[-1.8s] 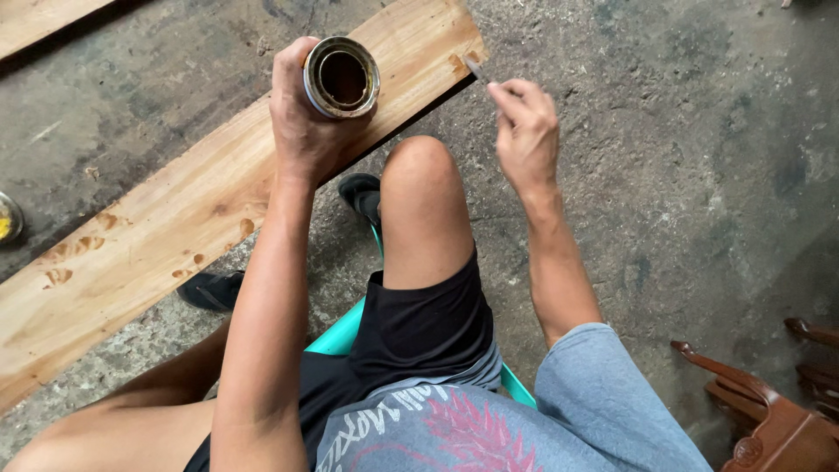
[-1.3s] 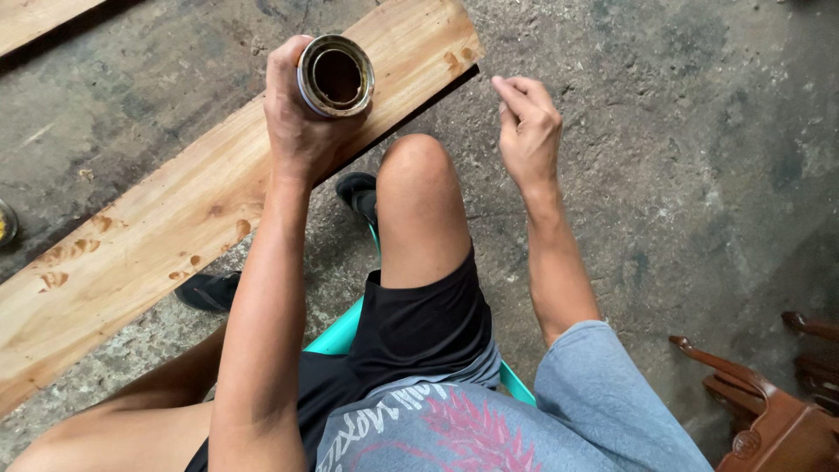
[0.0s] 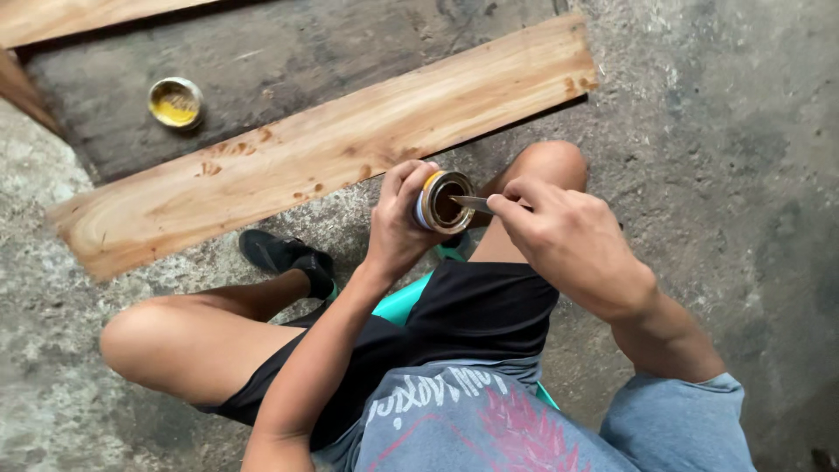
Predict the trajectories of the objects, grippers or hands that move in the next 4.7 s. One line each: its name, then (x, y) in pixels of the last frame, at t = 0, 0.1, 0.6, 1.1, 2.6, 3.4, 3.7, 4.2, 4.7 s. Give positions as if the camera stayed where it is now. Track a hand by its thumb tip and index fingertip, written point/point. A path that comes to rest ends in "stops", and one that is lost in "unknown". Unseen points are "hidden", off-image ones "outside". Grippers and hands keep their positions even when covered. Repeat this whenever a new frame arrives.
open can of wood filler: (444, 203) (433, 210) (384, 212) (303, 184) (476, 77) (489, 18) (514, 61) stops
small knife with black handle: (488, 205) (471, 207) (515, 189) (552, 99) (554, 92) (578, 83) (559, 80) (563, 85) (547, 85)
left hand: (458, 223)/(433, 165) (448, 230)/(421, 173) (410, 233)/(368, 180) (341, 201)/(292, 162) (501, 101)/(467, 47) (517, 56)/(490, 9) (530, 93)/(509, 31) stops
right hand: (516, 226)/(497, 200) (502, 228)/(478, 201) (523, 199)/(516, 171) (564, 117)/(562, 97) (556, 114)/(556, 97) (580, 107)/(581, 87) (567, 109)/(565, 89) (563, 101)/(560, 92) (558, 97)/(553, 84)

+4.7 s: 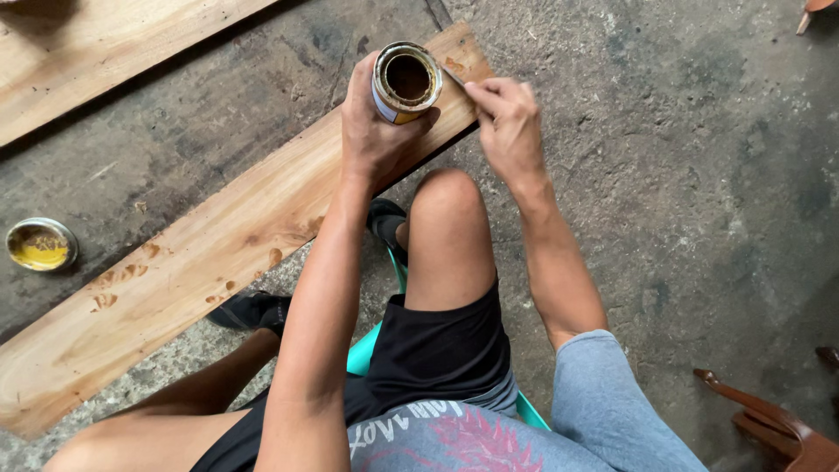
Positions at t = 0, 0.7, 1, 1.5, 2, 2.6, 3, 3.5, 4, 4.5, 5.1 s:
open can of wood filler: (406, 83) (408, 80) (404, 80) (395, 77) (176, 237) (189, 237) (189, 235) (189, 236) (192, 234) (195, 238) (199, 238)
small knife with black handle: (464, 87) (486, 57) (477, 52) (488, 35) (382, 217) (355, 196) (353, 196) (375, 157) (373, 162) (406, 112) (304, 144)
left hand: (438, 111)/(394, 52) (439, 109)/(392, 48) (436, 109)/(390, 49) (427, 108)/(376, 49) (232, 248)/(160, 223) (234, 250)/(157, 225) (234, 249)/(160, 225) (232, 248)/(161, 226) (235, 247)/(162, 224) (242, 247)/(166, 226) (242, 250)/(167, 223)
right hand: (479, 97)/(471, 83) (501, 81)/(491, 66) (490, 77)/(482, 60) (509, 59)/(499, 34) (397, 223)/(384, 204) (375, 221)/(360, 203) (373, 210)/(354, 192) (396, 177)/(381, 158) (403, 175)/(385, 158) (415, 131)/(402, 114) (323, 150)/(308, 138)

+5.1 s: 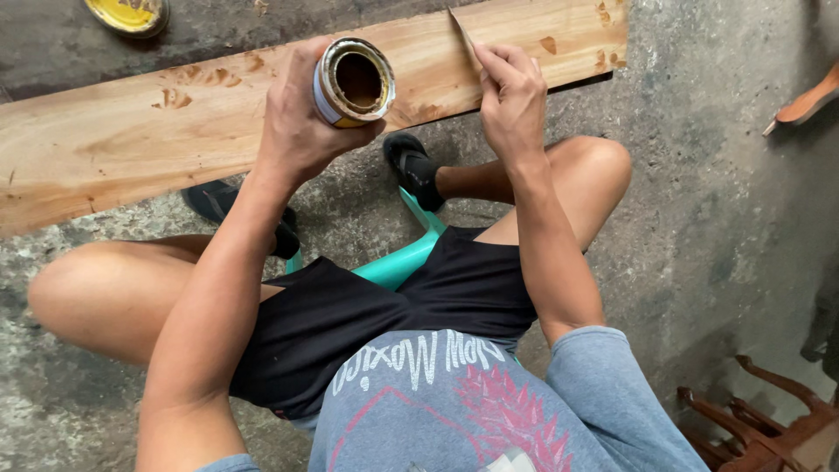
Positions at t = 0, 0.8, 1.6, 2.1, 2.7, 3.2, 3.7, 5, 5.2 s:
open can of wood filler: (353, 83) (359, 85) (355, 104) (269, 98) (54, 135) (167, 89) (155, 103) (132, 107) (138, 103)
small knife with black handle: (471, 49) (471, 45) (422, 116) (393, 140) (269, 158) (270, 153) (272, 142) (356, 74) (355, 72)
left hand: (381, 121)/(339, 46) (386, 126)/(346, 48) (384, 131)/(333, 59) (321, 118)/(214, 60) (93, 119)/(76, 116) (207, 93)/(134, 74) (192, 100)/(128, 87) (202, 121)/(70, 85) (205, 125)/(79, 83)
right hand: (486, 65)/(478, 45) (478, 74)/(470, 53) (448, 127)/(444, 106) (407, 154)/(390, 122) (297, 164)/(271, 154) (300, 160)/(267, 152) (300, 148)/(273, 138) (383, 97)/(362, 77) (381, 95)/(362, 75)

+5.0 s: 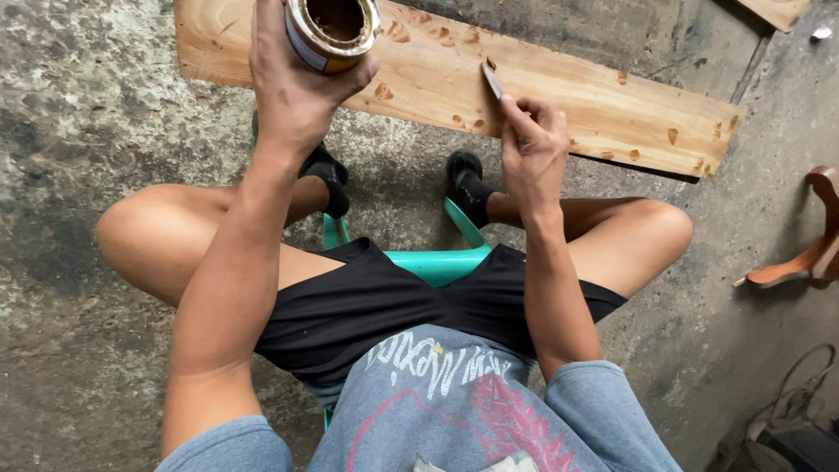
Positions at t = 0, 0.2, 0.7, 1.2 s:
small knife with black handle: (498, 92) (500, 90) (501, 103) (516, 100)
right hand: (510, 120)/(503, 96) (511, 118)/(505, 95) (520, 117)/(513, 98) (527, 115)/(522, 95)

